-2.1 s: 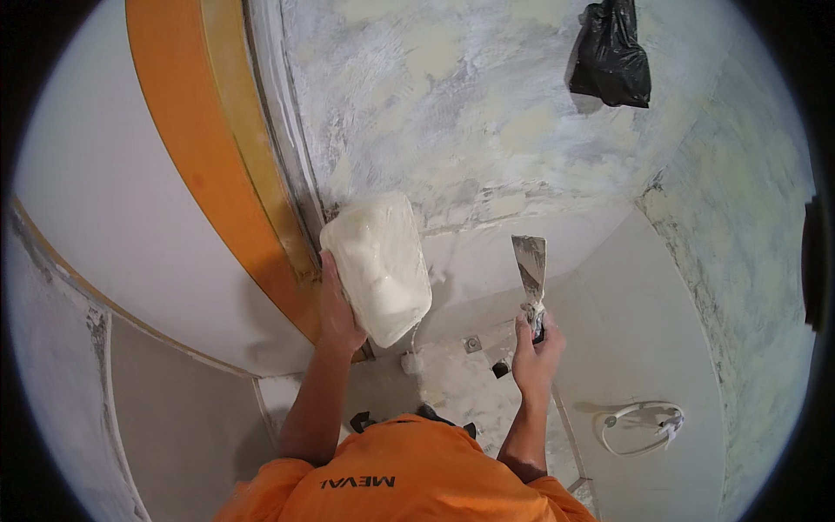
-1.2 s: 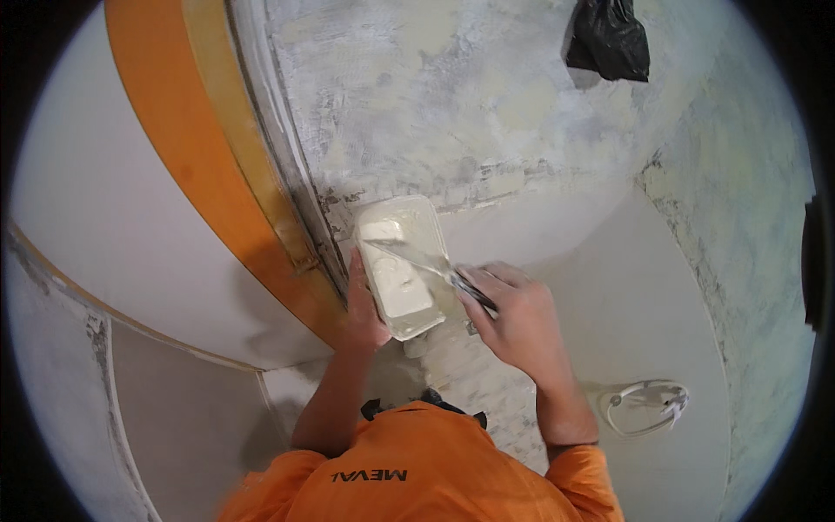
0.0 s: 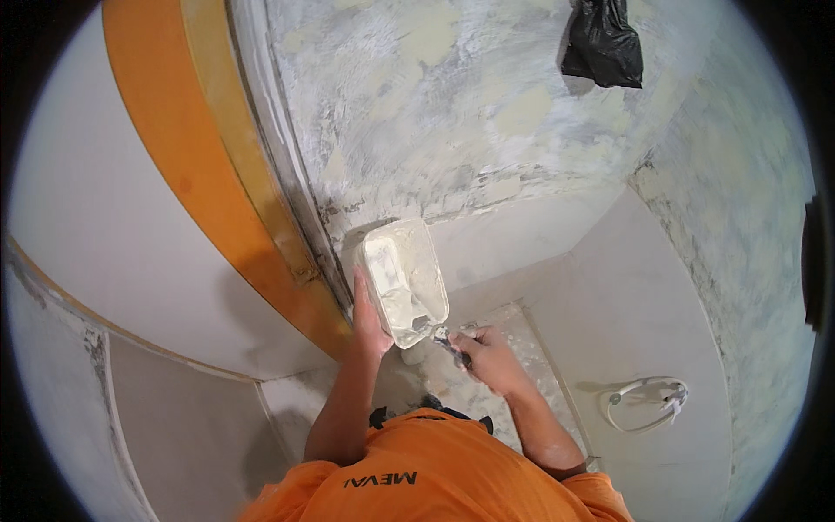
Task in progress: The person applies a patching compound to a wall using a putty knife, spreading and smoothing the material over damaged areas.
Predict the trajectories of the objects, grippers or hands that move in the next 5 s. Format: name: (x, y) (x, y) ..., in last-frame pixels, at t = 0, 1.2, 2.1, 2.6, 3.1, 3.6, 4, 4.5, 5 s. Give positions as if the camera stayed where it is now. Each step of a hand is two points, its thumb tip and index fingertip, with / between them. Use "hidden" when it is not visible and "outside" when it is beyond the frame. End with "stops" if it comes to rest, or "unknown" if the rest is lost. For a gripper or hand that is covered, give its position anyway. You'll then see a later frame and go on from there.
rectangular plastic tub of compound: (403, 282) (402, 276) (415, 292) (403, 300) (414, 309) (391, 301) (390, 293) (428, 219) (410, 90)
putty knife with black and red handle: (434, 331) (447, 296) (459, 304) (436, 333) (434, 327) (426, 333) (425, 328) (515, 179) (531, 5)
left hand: (356, 267)/(389, 255) (354, 267)/(385, 250) (366, 277)/(403, 263) (356, 286)/(386, 278) (368, 294)/(396, 289) (350, 289)/(381, 276) (350, 288)/(373, 274) (371, 213)/(408, 195) (341, 95)/(414, 66)
right hand: (452, 337)/(456, 355) (475, 325)/(478, 305) (478, 323)/(479, 318) (454, 350)/(463, 356) (453, 345)/(456, 336) (444, 345)/(448, 350) (443, 339)/(450, 355) (550, 212)/(541, 224) (607, 29)/(603, 6)

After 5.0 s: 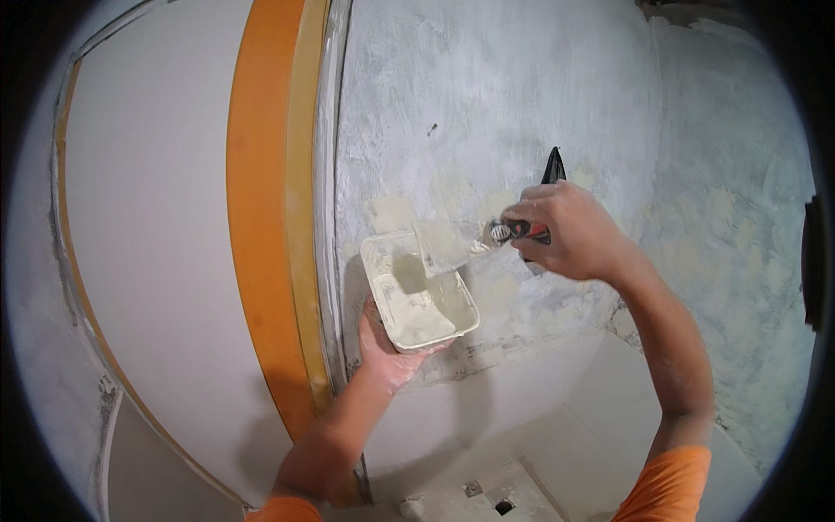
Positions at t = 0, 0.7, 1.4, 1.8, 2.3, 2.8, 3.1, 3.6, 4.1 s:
rectangular plastic tub of compound: (417, 291) (431, 281) (415, 295) (382, 319) (388, 326) (372, 338) (385, 335) (356, 357) (352, 359)
putty knife with black and red handle: (481, 239) (487, 150) (488, 157) (529, 141) (491, 183) (542, 83) (519, 149) (458, 332) (419, 233)
left hand: (377, 291)/(421, 275) (391, 273)/(427, 267) (434, 341)/(408, 289) (372, 340)/(366, 315) (350, 326)/(372, 314) (320, 337)/(357, 324) (350, 333)/(379, 323) (323, 357)/(347, 346) (326, 368)/(343, 348)
right hand: (523, 243)/(523, 226) (507, 159)/(526, 160) (518, 154)/(538, 149) (546, 144)/(566, 133) (516, 176)/(531, 164) (555, 91)/(579, 92) (519, 168)/(530, 175) (469, 343)/(480, 357) (417, 253)/(431, 267)

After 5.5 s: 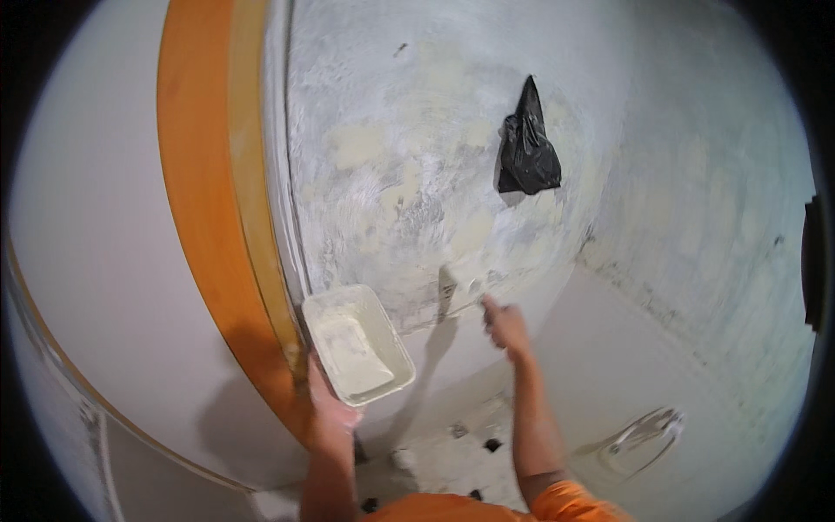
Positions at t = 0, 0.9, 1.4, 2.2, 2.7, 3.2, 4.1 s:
rectangular plastic tub of compound: (357, 345) (369, 386) (327, 397) (421, 403) (476, 407) (500, 356) (567, 324)
putty knife with black and red handle: (474, 286) (489, 290) (449, 286) (468, 326) (502, 392) (531, 378) (607, 365)
left hand: (316, 346)/(340, 328) (331, 381)/(354, 366) (312, 404)/(313, 385) (400, 417)/(401, 396) (445, 406)/(462, 389) (473, 349)/(481, 345) (552, 328)/(555, 313)
right hand: (487, 295)/(491, 323) (491, 308)/(494, 319) (445, 322)/(462, 293) (484, 347)/(480, 336) (518, 394)/(505, 398) (544, 388)/(538, 370) (619, 375)/(602, 380)

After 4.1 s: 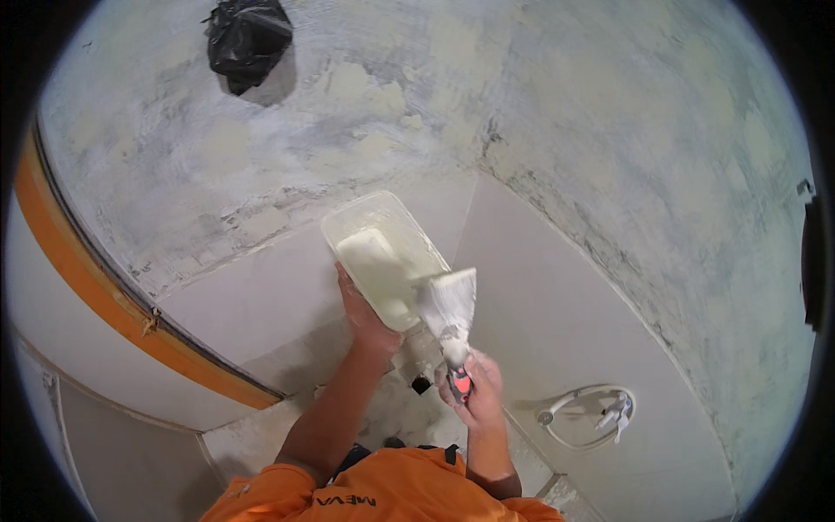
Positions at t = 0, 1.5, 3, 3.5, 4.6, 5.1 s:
rectangular plastic tub of compound: (385, 260) (408, 294) (419, 303) (404, 295) (401, 285) (390, 278)
putty knife with black and red handle: (453, 334) (499, 327) (468, 266) (437, 304) (455, 268) (467, 308)
left hand: (345, 267)/(369, 243) (358, 281)/(393, 273) (365, 289)/(403, 276) (358, 291)/(397, 273) (347, 275)/(387, 259) (330, 268)/(374, 249)
right hand: (471, 357)/(444, 357) (523, 332)/(545, 296) (494, 232)/(496, 237) (442, 293)/(463, 277) (482, 249)/(491, 242) (489, 287)/(515, 291)

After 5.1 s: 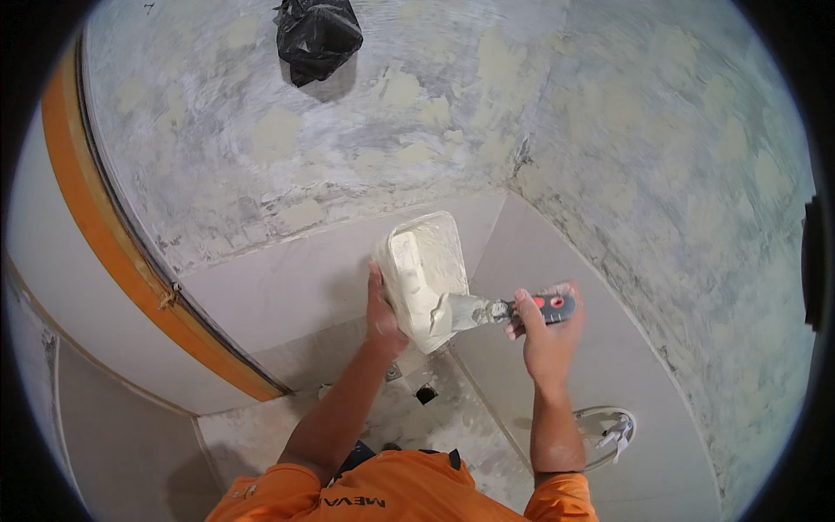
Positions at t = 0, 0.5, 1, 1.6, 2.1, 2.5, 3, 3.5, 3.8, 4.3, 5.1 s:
rectangular plastic tub of compound: (424, 279) (421, 266) (436, 267) (432, 271) (443, 265) (462, 239) (458, 210) (419, 198) (403, 201) (406, 213) (395, 226)
putty knife with black and red handle: (498, 311) (469, 322) (482, 324) (505, 254) (524, 216) (533, 191) (494, 198) (479, 140) (467, 88) (484, 144) (468, 159)
left hand: (369, 264)/(411, 251) (367, 260)/(401, 243) (382, 255)/(419, 242) (381, 261)/(412, 251) (405, 256)/(432, 247) (425, 232)/(452, 224) (423, 202)/(448, 197) (394, 191)/(410, 181) (377, 192)/(391, 180) (380, 206)/(396, 197) (368, 219)/(385, 210)
right hand: (521, 292)/(543, 299) (500, 330)/(504, 326) (499, 338)/(507, 319) (533, 293)/(534, 274) (547, 250)/(555, 232) (551, 215)/(555, 204) (521, 204)/(513, 209) (500, 152)/(484, 153) (470, 107)/(473, 97) (481, 160)/(490, 148) (468, 178)/(476, 162)

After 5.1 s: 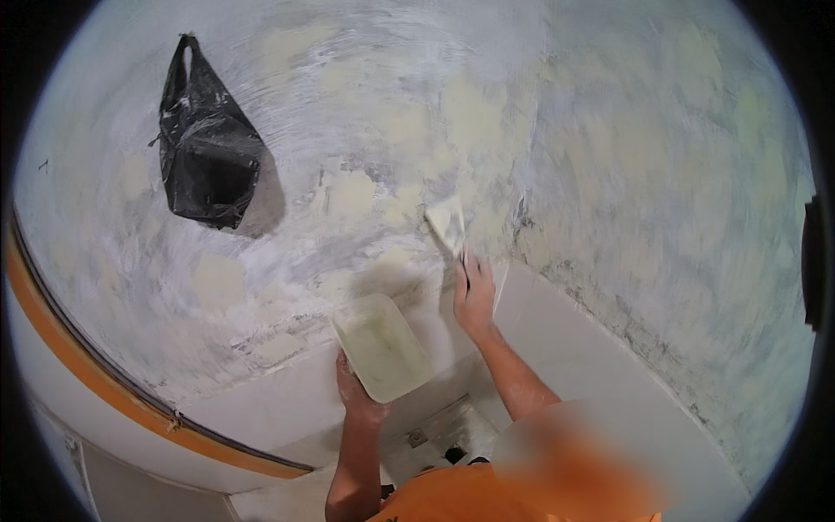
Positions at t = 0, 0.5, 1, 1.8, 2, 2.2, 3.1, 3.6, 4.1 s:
rectangular plastic tub of compound: (381, 347) (373, 353) (363, 364) (361, 362) (355, 362) (359, 360) (358, 354) (382, 357) (361, 360)
putty knife with black and red handle: (455, 244) (449, 317) (432, 208) (451, 305) (475, 304) (475, 281) (445, 276) (474, 262) (461, 313)
left hand: (350, 345)/(367, 329) (340, 349)/(357, 331) (336, 366)/(352, 349) (335, 366)/(350, 349) (326, 368)/(342, 351) (329, 363)/(347, 347) (334, 358)/(345, 342) (350, 355)/(366, 341) (332, 361)/(344, 346)
right hand: (459, 269)/(465, 246) (449, 331)/(453, 316) (437, 233)/(443, 215) (449, 321)/(456, 311) (467, 322)/(472, 312) (475, 298)/(478, 287) (450, 282)/(445, 303) (476, 268)/(473, 292) (466, 313)/(465, 336)

